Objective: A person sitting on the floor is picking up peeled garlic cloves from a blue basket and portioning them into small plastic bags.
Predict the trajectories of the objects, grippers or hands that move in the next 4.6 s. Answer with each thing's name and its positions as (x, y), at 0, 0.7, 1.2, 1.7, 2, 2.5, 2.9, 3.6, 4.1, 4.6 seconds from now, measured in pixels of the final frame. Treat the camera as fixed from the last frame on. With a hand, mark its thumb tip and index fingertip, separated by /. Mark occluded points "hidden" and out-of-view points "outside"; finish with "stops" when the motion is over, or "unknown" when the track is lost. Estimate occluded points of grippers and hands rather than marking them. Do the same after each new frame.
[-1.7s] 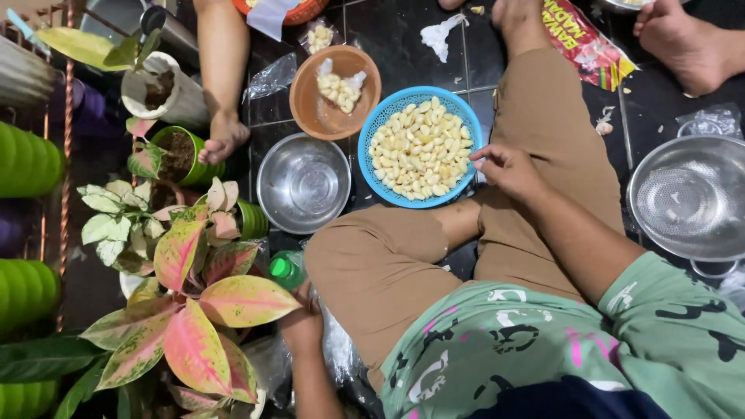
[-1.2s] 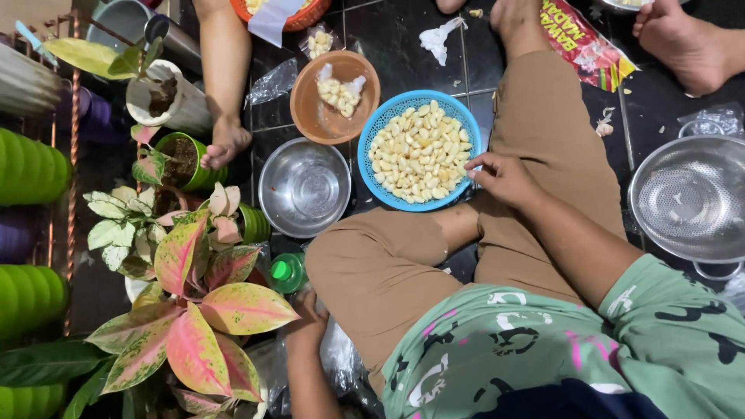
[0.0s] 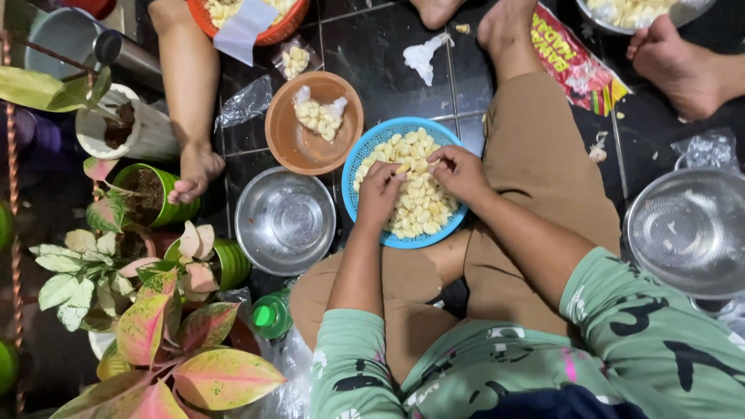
small clear plastic garlic bag: (307, 112) (307, 112) (307, 112) (307, 112) (307, 112) (328, 122) (405, 206) (483, 235) (482, 219) (455, 227)
left hand: (403, 174)/(406, 170) (399, 199)/(392, 190) (398, 209)/(398, 196) (331, 142)/(326, 129) (335, 113)/(306, 86) (317, 112)/(309, 107) (390, 214)/(382, 199) (460, 250)/(456, 236) (404, 223)/(395, 202) (428, 218)/(424, 206)
right hand: (433, 171)/(429, 161) (428, 191)/(421, 189) (427, 181)/(417, 163) (429, 168)/(428, 148) (425, 169)/(428, 149) (419, 169)/(426, 149) (423, 200)/(412, 175) (469, 221)/(475, 200) (491, 195)/(475, 193) (458, 231)/(464, 196)

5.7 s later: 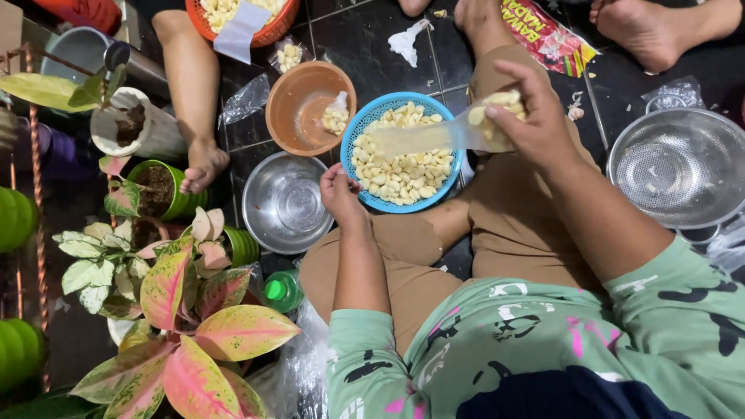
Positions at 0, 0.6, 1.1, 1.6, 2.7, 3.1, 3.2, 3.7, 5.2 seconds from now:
small clear plastic garlic bag: (487, 122) (404, 145) (403, 173) (401, 172) (422, 116) (399, 179) (412, 179) (276, 280) hidden
left hand: (339, 172)/(339, 166) (349, 168)/(350, 163) (402, 171)/(390, 160) (399, 170)/(379, 154) (364, 171)/(366, 169) (390, 190)/(379, 160) (400, 214)/(386, 175) (284, 321)/(269, 300) (323, 142)/(322, 136)
right hand: (490, 117)/(495, 69) (399, 130)/(401, 113) (398, 154)/(392, 142) (401, 150)/(398, 145) (455, 104)/(453, 100) (411, 259)/(412, 259) (413, 273)/(405, 268) (437, 189)/(432, 179) (464, 127)/(482, 130)

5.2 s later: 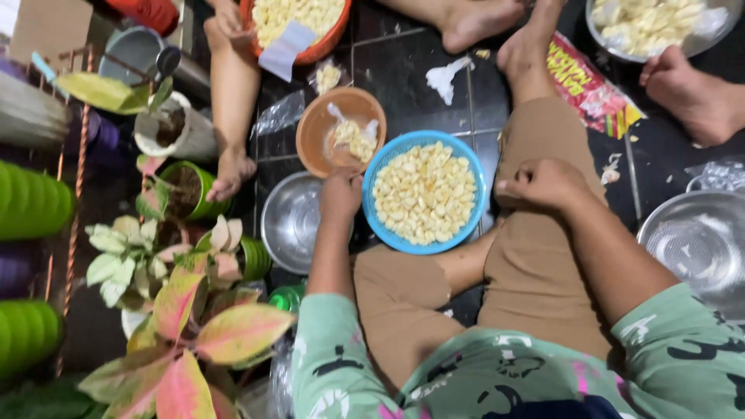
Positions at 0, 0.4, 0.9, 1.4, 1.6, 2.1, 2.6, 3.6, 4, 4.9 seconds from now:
small clear plastic garlic bag: (346, 133) (358, 128) (371, 138) (457, 255) (463, 261) (457, 273) (450, 237) (478, 186) (438, 207) (433, 201)
left hand: (359, 178)/(358, 171) (366, 131)/(359, 119) (362, 136)/(349, 134) (456, 245)/(441, 212) (465, 248)/(453, 220) (469, 252)/(466, 237) (439, 225)/(444, 217) (355, 210)/(353, 204) (368, 211)/(369, 204) (374, 211)/(376, 204)
right hand: (505, 186)/(525, 190) (505, 173)/(530, 178) (505, 171)/(528, 177) (460, 227)/(462, 238) (460, 230)/(462, 239) (519, 192)/(515, 195) (463, 255)/(458, 210) (476, 183)/(476, 157) (443, 179)/(449, 159) (443, 162)/(430, 157)

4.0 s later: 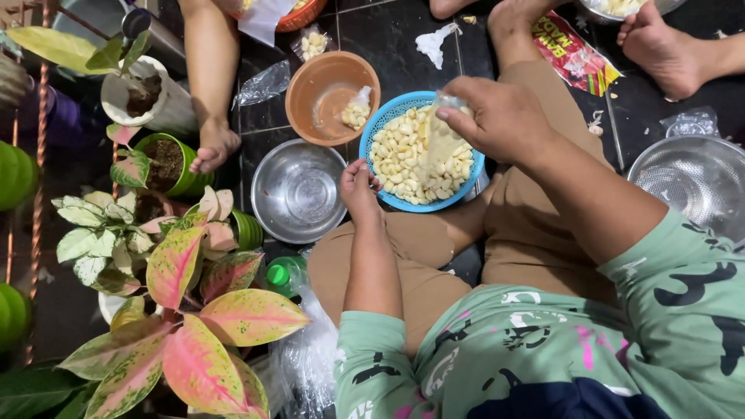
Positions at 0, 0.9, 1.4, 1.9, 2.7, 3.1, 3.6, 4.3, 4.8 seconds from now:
small clear plastic garlic bag: (445, 137) (439, 132) (419, 136) (375, 213) hidden hidden hidden hidden hidden
small clear plastic garlic bag: (356, 112) (356, 112) (356, 112) (356, 112) (356, 112) (356, 112) (358, 101) (354, 91) (448, 244)
left hand: (363, 167)/(364, 160) (369, 167)/(370, 161) (386, 174)/(411, 169) (371, 232)/(369, 216) (304, 322)/(301, 323) (344, 314)/(341, 313) (365, 103)/(360, 95) (358, 89)/(353, 87) (436, 210)/(425, 210)
right hand: (448, 111)/(453, 93) (448, 94)/(435, 91) (470, 161)/(454, 153) (461, 228)/(447, 211) (464, 208)/(457, 202) (472, 160)/(468, 150) (452, 134)/(459, 102) (457, 132)/(460, 105) (449, 216)/(436, 226)

